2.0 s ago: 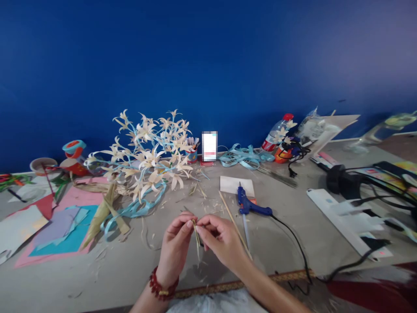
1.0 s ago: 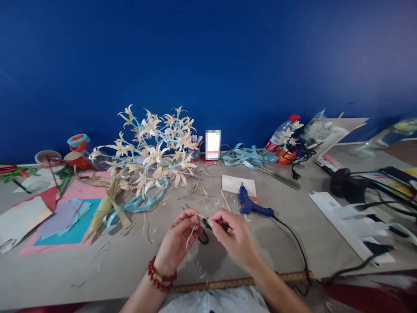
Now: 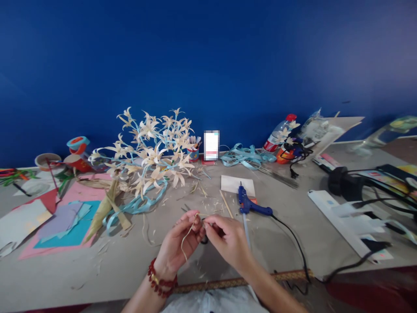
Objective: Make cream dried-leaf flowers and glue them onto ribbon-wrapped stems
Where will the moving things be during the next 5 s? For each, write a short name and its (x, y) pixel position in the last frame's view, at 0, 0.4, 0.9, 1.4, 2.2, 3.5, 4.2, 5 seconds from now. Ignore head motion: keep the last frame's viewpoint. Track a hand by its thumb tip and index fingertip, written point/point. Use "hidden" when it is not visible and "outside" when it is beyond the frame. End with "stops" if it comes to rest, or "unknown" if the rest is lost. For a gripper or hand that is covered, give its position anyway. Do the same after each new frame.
thin cream dried-leaf strip: (194, 223) (194, 224) (194, 225) (195, 226) (202, 227) (200, 225) (202, 226) (202, 228)
left hand: (196, 218)/(196, 213) (196, 219)/(197, 215) (196, 220)/(197, 216) (194, 218)/(194, 217) (195, 224)/(195, 221) (199, 225)/(198, 228) (197, 223)/(197, 224) (200, 227)/(200, 230)
right hand: (207, 224)/(204, 229) (207, 225)/(204, 230) (207, 225)/(204, 230) (204, 226)/(202, 233) (203, 232)/(203, 239) (205, 226)/(204, 228) (206, 228)/(207, 235) (201, 230)/(207, 236)

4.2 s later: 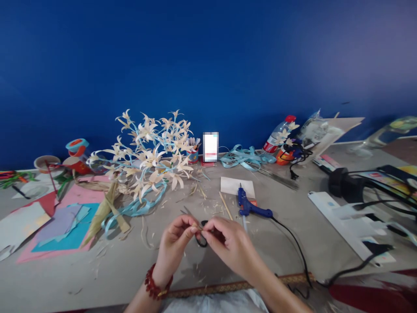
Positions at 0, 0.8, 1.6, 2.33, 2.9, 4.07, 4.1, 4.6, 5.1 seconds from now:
thin cream dried-leaf strip: (201, 230) (201, 231) (203, 230) (198, 229) (198, 238) (201, 232) stops
blue hot glue gun: (246, 204) (246, 204) (246, 204) (246, 204) (246, 204) (240, 234) (240, 235) (236, 237) (236, 237)
left hand: (195, 226)/(196, 227) (199, 231)/(199, 233) (200, 230)/(199, 231) (202, 232)/(201, 234) (198, 229)/(198, 234) (201, 228)/(200, 232) stops
right hand: (205, 231)/(206, 239) (200, 233)/(206, 240) (203, 234)/(204, 242) (201, 230)/(199, 230) (232, 217)/(227, 209) unknown

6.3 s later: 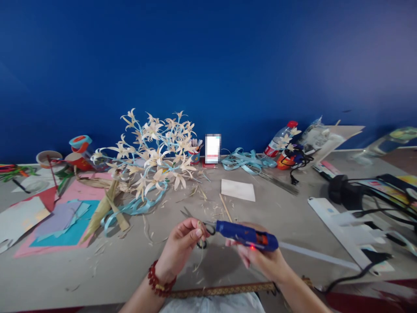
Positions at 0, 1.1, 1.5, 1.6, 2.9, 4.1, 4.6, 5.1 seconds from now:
thin cream dried-leaf strip: (201, 232) (210, 249) (211, 256) (211, 256) (209, 247) (206, 241) (206, 240) (205, 230)
blue hot glue gun: (244, 235) (243, 205) stops
left hand: (202, 228)/(201, 231) (211, 249)/(210, 253) (211, 260)/(210, 266) (211, 261)/(210, 267) (210, 247)/(208, 250) (207, 242)/(203, 248) (206, 241)/(202, 247) (202, 231)/(202, 238)
right hand: (238, 241)/(236, 243) (220, 241)/(208, 238) (219, 252)/(213, 250) (219, 251)/(213, 251) (216, 242)/(214, 245) (211, 239)/(210, 242) (210, 239)/(210, 242) (208, 231)/(209, 231)

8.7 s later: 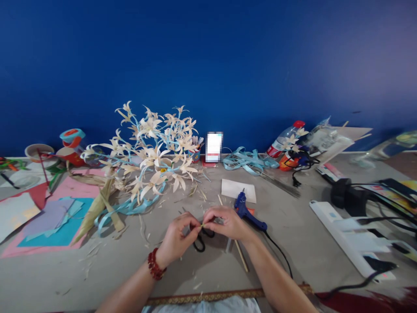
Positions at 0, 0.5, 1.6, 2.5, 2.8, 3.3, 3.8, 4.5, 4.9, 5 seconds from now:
thin cream dried-leaf strip: (202, 225) (202, 226) (202, 229) (204, 242) (205, 241) (205, 241) (206, 239) (199, 232) stops
left hand: (199, 226)/(199, 232) (199, 226)/(199, 232) (199, 230)/(200, 236) (194, 243)/(202, 251) (195, 241)/(202, 250) (199, 241)/(204, 247) (203, 241)/(204, 245) (199, 231)/(198, 232) (199, 232)/(198, 237) (199, 232)/(198, 237)
right hand: (204, 226)/(205, 226) (205, 226)/(205, 227) (206, 230)/(206, 230) (209, 243)/(207, 243) (210, 243)/(208, 243) (210, 241)/(209, 241) (209, 244)/(206, 238) (198, 241)/(199, 245) (198, 243)/(199, 250) (198, 243)/(199, 252)

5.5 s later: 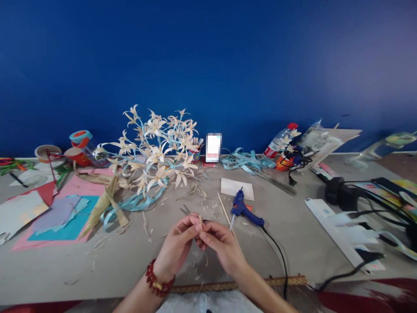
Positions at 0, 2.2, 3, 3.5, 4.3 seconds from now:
blue hot glue gun: (242, 207) hidden (226, 237) stops
left hand: (201, 225)/(200, 229) (198, 216)/(197, 220) (197, 219)/(195, 224) stops

